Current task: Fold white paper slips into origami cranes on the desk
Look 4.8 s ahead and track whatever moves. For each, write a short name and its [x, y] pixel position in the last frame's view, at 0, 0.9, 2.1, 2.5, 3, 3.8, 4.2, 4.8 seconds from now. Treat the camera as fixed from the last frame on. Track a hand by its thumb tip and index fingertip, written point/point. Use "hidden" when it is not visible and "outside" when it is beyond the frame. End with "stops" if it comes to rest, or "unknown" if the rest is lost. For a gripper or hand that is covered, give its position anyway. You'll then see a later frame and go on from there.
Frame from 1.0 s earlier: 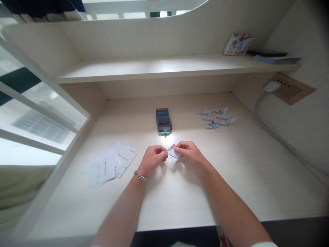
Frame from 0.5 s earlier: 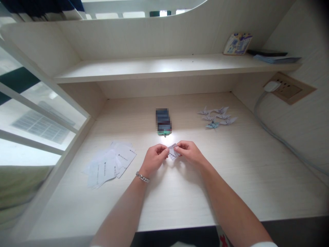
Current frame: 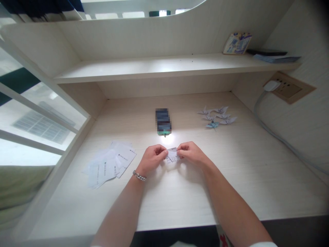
partly folded white paper crane: [172, 154] [171, 148] [170, 149] [169, 149] [169, 148] [169, 148] [168, 148] [166, 146]
left hand: [169, 153]/[169, 156] [170, 154]/[169, 158] [167, 153]/[166, 158] [165, 147]/[165, 147] [168, 147]/[166, 144] [168, 148]/[168, 143] [170, 149]/[168, 146] [167, 147]/[167, 140]
right hand: [179, 154]/[178, 157] [174, 153]/[175, 155] [180, 149]/[177, 141] [173, 151]/[172, 151] [171, 149]/[167, 146] [171, 149]/[166, 150] [170, 149]/[165, 150] [173, 147]/[168, 146]

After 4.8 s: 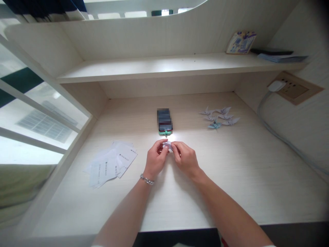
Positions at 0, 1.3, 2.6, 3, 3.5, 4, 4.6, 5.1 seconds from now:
left hand: [168, 147]/[168, 141] [171, 150]/[170, 147] [168, 150]/[168, 148] [168, 152]/[170, 146] [168, 150]/[168, 144] [171, 150]/[170, 143] [170, 146]/[170, 144] [172, 149]/[172, 145]

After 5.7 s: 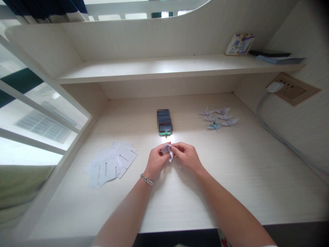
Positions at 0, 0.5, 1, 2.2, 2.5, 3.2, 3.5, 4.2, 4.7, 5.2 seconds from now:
partly folded white paper crane: [169, 152] [169, 150] [169, 150] [170, 150] [170, 150] [170, 150] [169, 151] [169, 153] [171, 157] [172, 158]
left hand: [173, 153]/[173, 144] [173, 151]/[172, 143] [173, 151]/[172, 142] [174, 157]/[172, 142] [175, 155]/[172, 142] [176, 158]/[172, 142] [172, 149]/[171, 143] [172, 149]/[173, 145] [174, 155]/[175, 158] [175, 159]/[176, 161]

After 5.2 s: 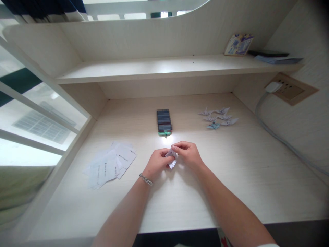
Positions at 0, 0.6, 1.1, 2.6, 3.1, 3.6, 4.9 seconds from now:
partly folded white paper crane: [172, 158] [169, 151] [169, 152] [169, 152] [170, 154] stops
left hand: [175, 159]/[175, 161] [172, 153]/[171, 143] [172, 153]/[170, 144] [170, 153]/[170, 150] [171, 149]/[171, 150] [171, 151]/[171, 150] [169, 149]/[170, 149]

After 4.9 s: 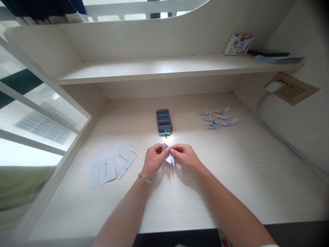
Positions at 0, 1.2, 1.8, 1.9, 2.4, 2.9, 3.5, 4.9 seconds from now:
partly folded white paper crane: [169, 155] [169, 154] [171, 150] [172, 147] [173, 149] [173, 153] [173, 150] [170, 151]
right hand: [171, 151]/[168, 152] [171, 151]/[169, 149] [173, 147]/[171, 147] [175, 145]/[173, 145] [173, 148]/[174, 148] [173, 151]/[171, 149] [173, 149]/[173, 152] [172, 148]/[168, 151]

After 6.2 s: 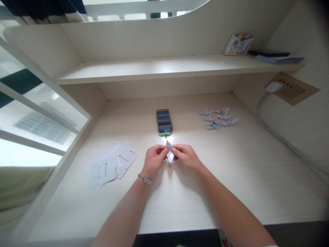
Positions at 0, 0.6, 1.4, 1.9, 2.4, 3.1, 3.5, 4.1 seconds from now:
partly folded white paper crane: [170, 152] [170, 152] [171, 151] [173, 156] [174, 160] [175, 160] [174, 159] [173, 151]
left hand: [170, 149]/[169, 152] [170, 149]/[169, 150] [170, 149]/[170, 150] [173, 153]/[173, 155] [175, 156]/[175, 158] [176, 157]/[175, 160] [175, 155]/[175, 158] [171, 151]/[172, 148]
right hand: [171, 149]/[166, 151] [172, 149]/[170, 150] [172, 149]/[168, 151] [174, 149]/[171, 149] stops

